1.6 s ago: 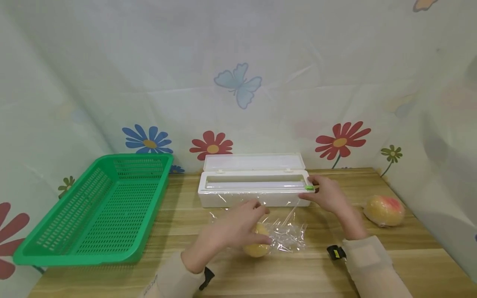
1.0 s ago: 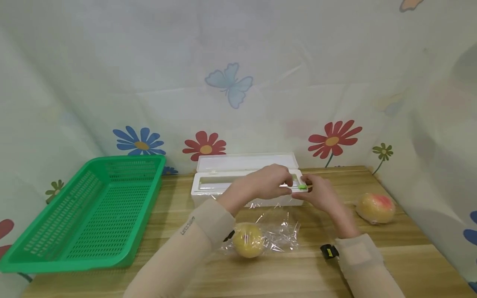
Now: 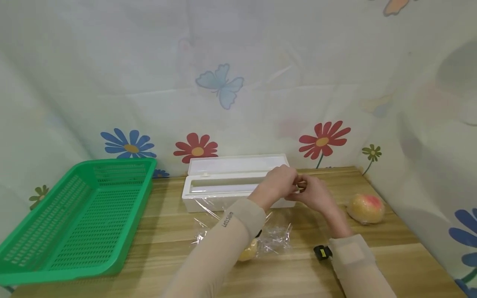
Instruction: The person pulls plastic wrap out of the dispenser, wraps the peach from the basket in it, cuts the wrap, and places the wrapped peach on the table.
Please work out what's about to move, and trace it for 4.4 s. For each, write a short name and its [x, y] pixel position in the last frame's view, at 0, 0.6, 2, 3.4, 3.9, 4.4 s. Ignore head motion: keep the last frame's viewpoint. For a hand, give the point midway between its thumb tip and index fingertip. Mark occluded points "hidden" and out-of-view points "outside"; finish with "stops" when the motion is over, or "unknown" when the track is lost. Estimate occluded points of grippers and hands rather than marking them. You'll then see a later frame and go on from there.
green slide cutter: hidden hidden hidden [208, 192] [189, 193] hidden
left hand: [296, 187] [292, 185] [259, 187] [210, 191] [194, 191] [208, 190]

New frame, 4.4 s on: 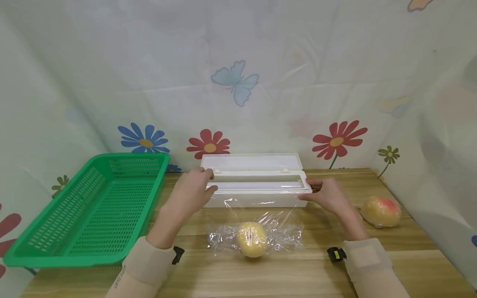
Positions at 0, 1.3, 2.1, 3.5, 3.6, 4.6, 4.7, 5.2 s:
clear plastic wrap sheet: [256, 234] [260, 230] [259, 233] [245, 239] [244, 239] [241, 236] [240, 236] [237, 239]
left hand: [220, 186] [261, 234] [257, 235] [256, 222] [255, 221] [252, 223] [251, 224] [248, 219]
right hand: [304, 186] [305, 187] [306, 188] [264, 229] [262, 230] [257, 223] [256, 227] [257, 231]

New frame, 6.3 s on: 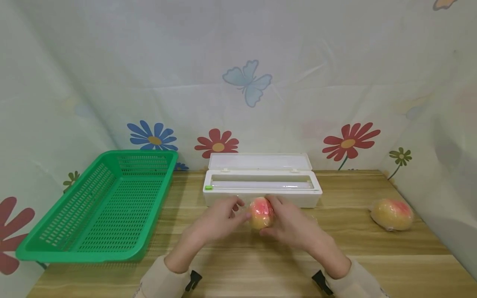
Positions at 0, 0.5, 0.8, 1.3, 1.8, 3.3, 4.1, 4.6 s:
yellow-red peach: [260, 213] [258, 209] [256, 208] [255, 208] [253, 207] [248, 205] [246, 193] [251, 196]
clear plastic wrap sheet: [260, 213] [259, 209] [258, 208] [256, 208] [255, 207] [252, 205] [256, 191] [255, 194]
left hand: [252, 209] [253, 201] [255, 200] [255, 200] [254, 197] [252, 194] [249, 187] [253, 188]
right hand: [265, 214] [263, 209] [262, 209] [260, 208] [259, 208] [258, 204] [268, 194] [271, 191]

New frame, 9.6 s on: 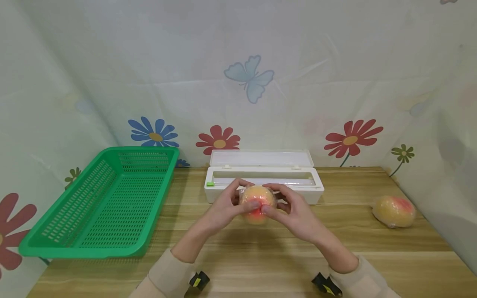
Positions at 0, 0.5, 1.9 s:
yellow-red peach: [257, 204] [258, 202] [316, 227]
clear plastic wrap sheet: [257, 203] [258, 201] [316, 227]
left hand: [261, 194] [260, 189] [251, 210]
right hand: [265, 196] [266, 192] [310, 222]

